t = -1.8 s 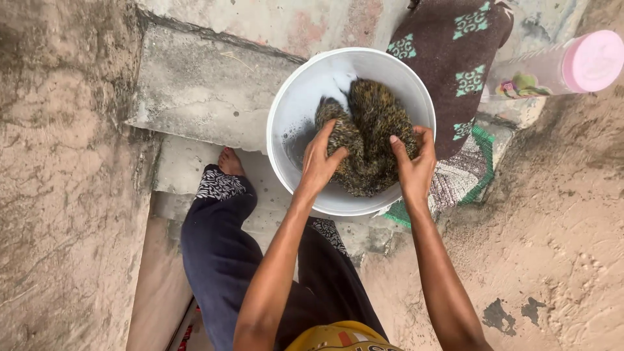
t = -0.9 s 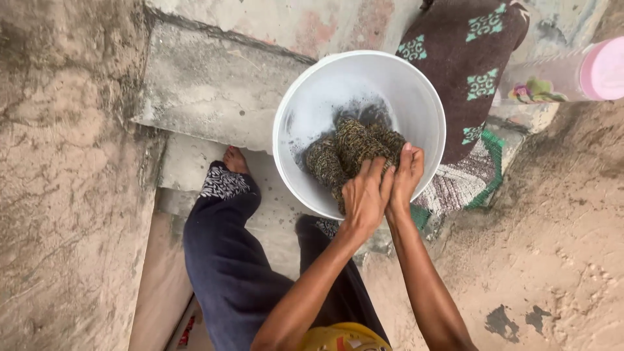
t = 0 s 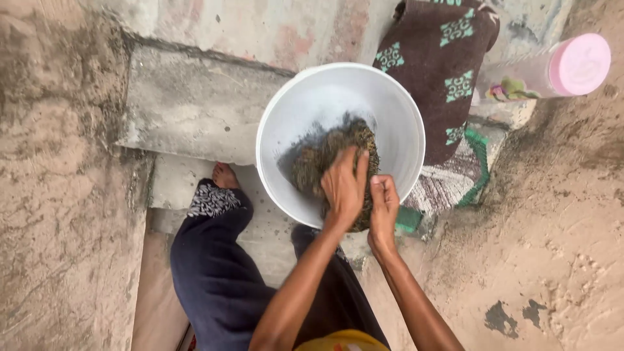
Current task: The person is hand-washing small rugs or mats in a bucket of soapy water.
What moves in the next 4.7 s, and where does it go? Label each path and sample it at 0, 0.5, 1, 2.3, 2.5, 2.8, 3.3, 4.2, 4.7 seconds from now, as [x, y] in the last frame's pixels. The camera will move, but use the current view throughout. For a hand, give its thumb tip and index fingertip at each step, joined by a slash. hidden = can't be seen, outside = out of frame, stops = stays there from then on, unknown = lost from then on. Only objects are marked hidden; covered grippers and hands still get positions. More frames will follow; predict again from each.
black and yellow shaggy mat: [334, 162] [344, 158] [340, 162] [354, 155] [337, 148] [339, 156] [336, 145] [350, 143] [340, 149]
left hand: [362, 153]/[354, 149] [365, 163]/[359, 159] [375, 180]/[369, 175] [376, 178]/[352, 164] [377, 139]/[363, 148] [380, 164]/[360, 158] [364, 130]/[351, 143] [352, 153]/[325, 119] [382, 161]/[367, 156]
right hand: [375, 172]/[369, 181] [385, 159]/[379, 170] [391, 171]/[383, 180] [402, 145]/[403, 149] [384, 162]/[374, 175] [399, 153]/[389, 167] [387, 169]/[375, 178] [395, 152]/[407, 147] [389, 143]/[392, 141]

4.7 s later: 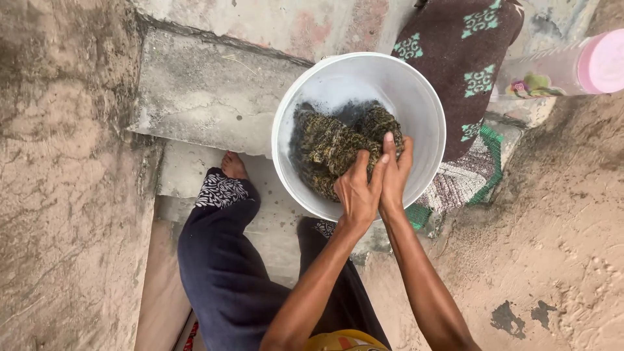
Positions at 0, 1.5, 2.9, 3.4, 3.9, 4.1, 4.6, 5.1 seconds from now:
black and yellow shaggy mat: [345, 146] [345, 148] [356, 133] [344, 129] [378, 158] [362, 150] [367, 139] [377, 175]
left hand: [388, 160]/[373, 154] [372, 129]/[366, 138] [366, 135]/[320, 103] [322, 154]/[327, 117] [377, 142]/[426, 110] [355, 111]/[356, 42] [354, 125]/[354, 91] [374, 134]/[397, 120]
right hand: [395, 141]/[398, 138] [381, 161]/[379, 158] [382, 127]/[400, 122] [351, 175]/[357, 143] [402, 87]/[356, 87] [384, 128]/[362, 89] [359, 149]/[365, 112] [378, 164]/[382, 106]

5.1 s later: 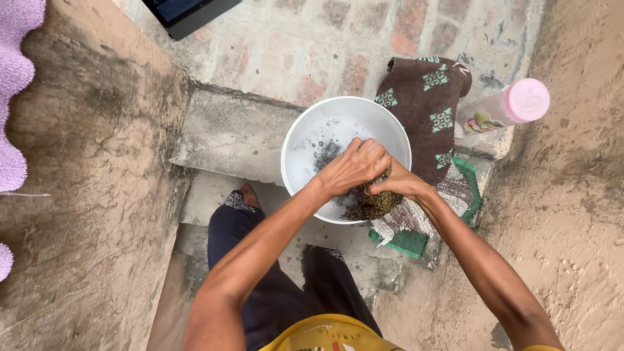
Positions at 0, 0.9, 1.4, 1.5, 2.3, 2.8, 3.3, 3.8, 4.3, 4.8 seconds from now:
black and yellow shaggy mat: [371, 200] [376, 162] [377, 164] [377, 167] [372, 138] [363, 142] [371, 144] [366, 149] [362, 149] [363, 141]
left hand: [365, 165]/[381, 153] [377, 193]/[349, 146] [388, 175]/[376, 153] [389, 180]/[376, 161] [392, 164]/[383, 138] [384, 151]/[366, 131] [373, 207]/[342, 156] [371, 191]/[370, 180] [369, 185]/[362, 175] [376, 186]/[366, 157]
right hand: [371, 191]/[372, 149] [368, 149]/[374, 138] [367, 172]/[379, 147] [375, 176]/[381, 151] [366, 204]/[363, 160] [350, 186]/[362, 170] [353, 181]/[363, 160] [359, 187]/[366, 167] [359, 189]/[386, 147] [357, 181]/[370, 155]

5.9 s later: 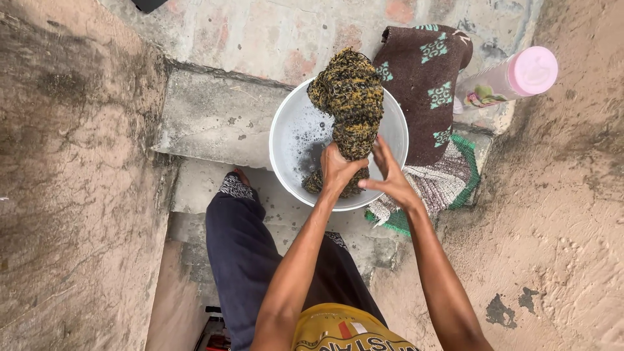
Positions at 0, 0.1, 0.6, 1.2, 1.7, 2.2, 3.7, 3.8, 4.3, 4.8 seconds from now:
black and yellow shaggy mat: [353, 117] [356, 117] [367, 112] [361, 118] [362, 102] [385, 96] [384, 110] [383, 112] [376, 108] [380, 95]
left hand: [365, 162]/[359, 149] [372, 156]/[366, 146] [370, 184]/[340, 133] [373, 174]/[367, 156] [379, 162]/[358, 127] [328, 148]/[331, 142] [367, 173]/[351, 140] [368, 175]/[355, 144] [366, 181]/[366, 163] [338, 167]/[333, 139]
right hand: [354, 187]/[380, 137] [347, 191]/[374, 145] [355, 163]/[363, 141] [358, 164]/[366, 138] [344, 175]/[352, 154] [357, 161]/[369, 142] [361, 151]/[372, 135] [360, 152]/[370, 133] [362, 155]/[365, 137] [354, 177]/[360, 113]

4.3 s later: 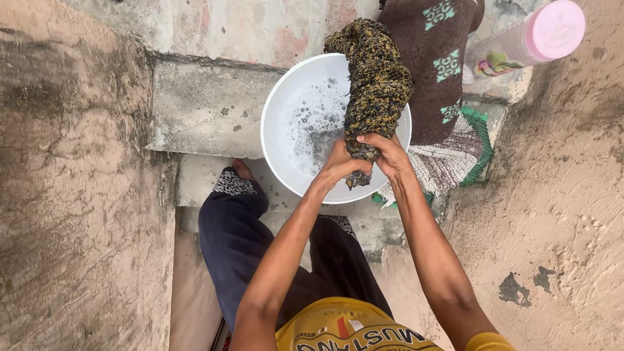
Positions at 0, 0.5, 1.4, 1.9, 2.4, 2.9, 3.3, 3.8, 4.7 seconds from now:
black and yellow shaggy mat: [376, 88] [379, 74] [384, 74] [383, 65] [385, 68] [390, 71] [391, 73] [395, 71] [425, 67]
left hand: [369, 168]/[369, 148] [338, 154]/[331, 125] [337, 144]/[342, 86] [335, 126]/[337, 100] [339, 129]/[336, 105] [338, 132]/[337, 105] [336, 130]/[336, 107] [360, 136]/[342, 81] [371, 57]/[365, 24]
right hand: [363, 140]/[366, 120] [355, 165]/[356, 97] [361, 150]/[350, 100] [345, 135]/[347, 98] [348, 135]/[349, 99] [349, 136]/[350, 102] [347, 138]/[351, 102] [360, 130]/[371, 85] [473, 98]/[478, 96]

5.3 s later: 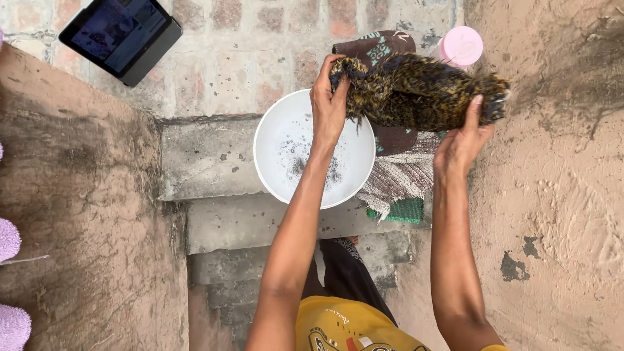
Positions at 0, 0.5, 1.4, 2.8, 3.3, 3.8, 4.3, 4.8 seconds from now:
black and yellow shaggy mat: [414, 93] [457, 138] [490, 214] [527, 259] [482, 323] [482, 323] [482, 323] hidden
left hand: [344, 77]/[341, 55] [439, 69]/[452, 40] outside outside outside [450, 205]/[480, 191] [344, 179]/[355, 161] [343, 171]/[359, 151]
right hand: [477, 97]/[480, 99] [598, 168]/[599, 169] outside outside outside [461, 207]/[481, 195] [348, 182]/[359, 164] [370, 178]/[365, 150]

